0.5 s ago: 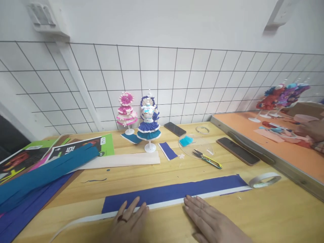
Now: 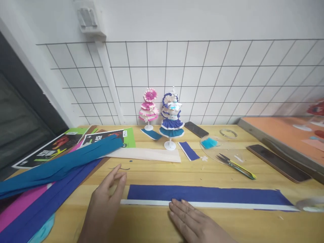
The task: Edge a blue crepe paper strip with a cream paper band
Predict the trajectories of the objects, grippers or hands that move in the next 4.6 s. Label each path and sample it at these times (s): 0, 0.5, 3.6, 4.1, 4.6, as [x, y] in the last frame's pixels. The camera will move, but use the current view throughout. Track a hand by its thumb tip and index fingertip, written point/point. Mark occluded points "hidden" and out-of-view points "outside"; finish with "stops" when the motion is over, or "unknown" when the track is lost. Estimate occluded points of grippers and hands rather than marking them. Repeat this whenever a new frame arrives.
right hand: outside/[167, 214] outside/[137, 216] [323, 235]/[303, 213] outside/[306, 226] unknown

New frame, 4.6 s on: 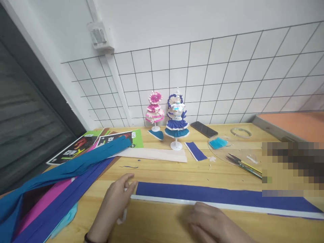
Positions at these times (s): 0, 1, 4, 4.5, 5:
cream crepe paper band: [151, 154] [143, 160] [163, 169] [176, 168] [181, 174]
left hand: [134, 180]/[133, 175] [151, 181]/[149, 174] [134, 145]/[137, 144] [167, 155]/[170, 159] [178, 162]/[174, 162]

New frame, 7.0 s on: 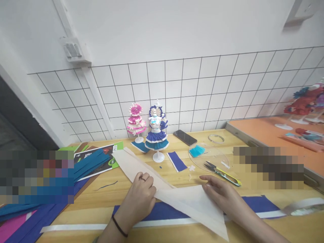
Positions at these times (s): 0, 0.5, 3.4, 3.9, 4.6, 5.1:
cream crepe paper band: [165, 190] [166, 190] [155, 179] [156, 177] [160, 181] [161, 181]
left hand: [152, 195]/[153, 198] [149, 192]/[156, 193] [164, 204]/[164, 204] [162, 203]/[162, 204] [162, 195]/[163, 200] [162, 190]/[163, 198]
right hand: [204, 185]/[200, 180] [200, 193]/[195, 189] unknown

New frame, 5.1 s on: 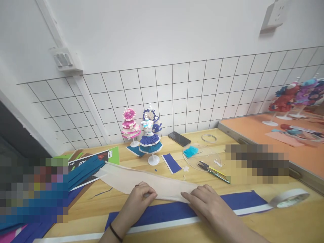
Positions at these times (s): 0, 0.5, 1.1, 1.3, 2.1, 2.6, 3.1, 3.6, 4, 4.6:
cream crepe paper band: [154, 184] [154, 184] [153, 181] [153, 182] [157, 187] [151, 186] [147, 190] stops
left hand: [156, 193]/[157, 201] [155, 192]/[157, 189] [167, 202]/[170, 195] [164, 197]/[171, 195] [155, 192]/[164, 187] [177, 225]/[175, 224] [168, 192]/[178, 200] [168, 189]/[177, 192] [167, 189]/[176, 194] [169, 189]/[180, 194]
right hand: [192, 203]/[181, 196] [193, 198]/[185, 194] [195, 204]/[189, 208] [195, 208]/[188, 212] [201, 217]/[187, 215] [203, 213]/[191, 211] [194, 225]/[189, 223] [183, 205]/[186, 207] [184, 208]/[183, 203] [186, 201]/[188, 208]

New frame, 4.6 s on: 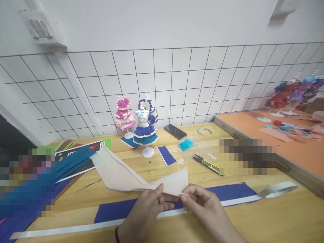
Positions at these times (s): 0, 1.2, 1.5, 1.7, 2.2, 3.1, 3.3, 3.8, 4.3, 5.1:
cream crepe paper band: [141, 184] [142, 164] [142, 165] [141, 165] stops
left hand: [164, 182]/[174, 187] [136, 168]/[137, 161] [141, 170]/[140, 164] [139, 169]/[139, 163] [138, 169]/[138, 164] stops
right hand: [181, 194]/[182, 201] [192, 172]/[194, 176] [193, 171]/[195, 175] [192, 171]/[195, 176] [193, 171]/[196, 165] [192, 175]/[190, 173] [190, 176]/[189, 168] [190, 173]/[190, 177] [191, 174]/[194, 173] [190, 176]/[195, 177]

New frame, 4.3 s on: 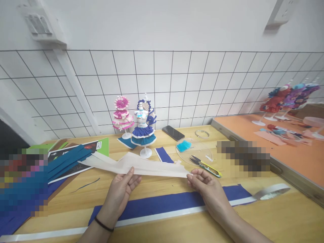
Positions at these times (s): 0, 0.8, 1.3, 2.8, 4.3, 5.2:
cream crepe paper band: [137, 165] [137, 166] [132, 174] [141, 176] [146, 173] [152, 178]
left hand: [135, 169]/[135, 166] [134, 168]/[135, 167] [159, 186]/[164, 189] [158, 184]/[164, 188] [144, 176]/[142, 176] [156, 181]/[160, 184]
right hand: [189, 175]/[191, 174] [188, 178]/[193, 178] [181, 188]/[185, 191] [177, 194]/[181, 190] [199, 166]/[200, 160] [178, 199]/[171, 177]

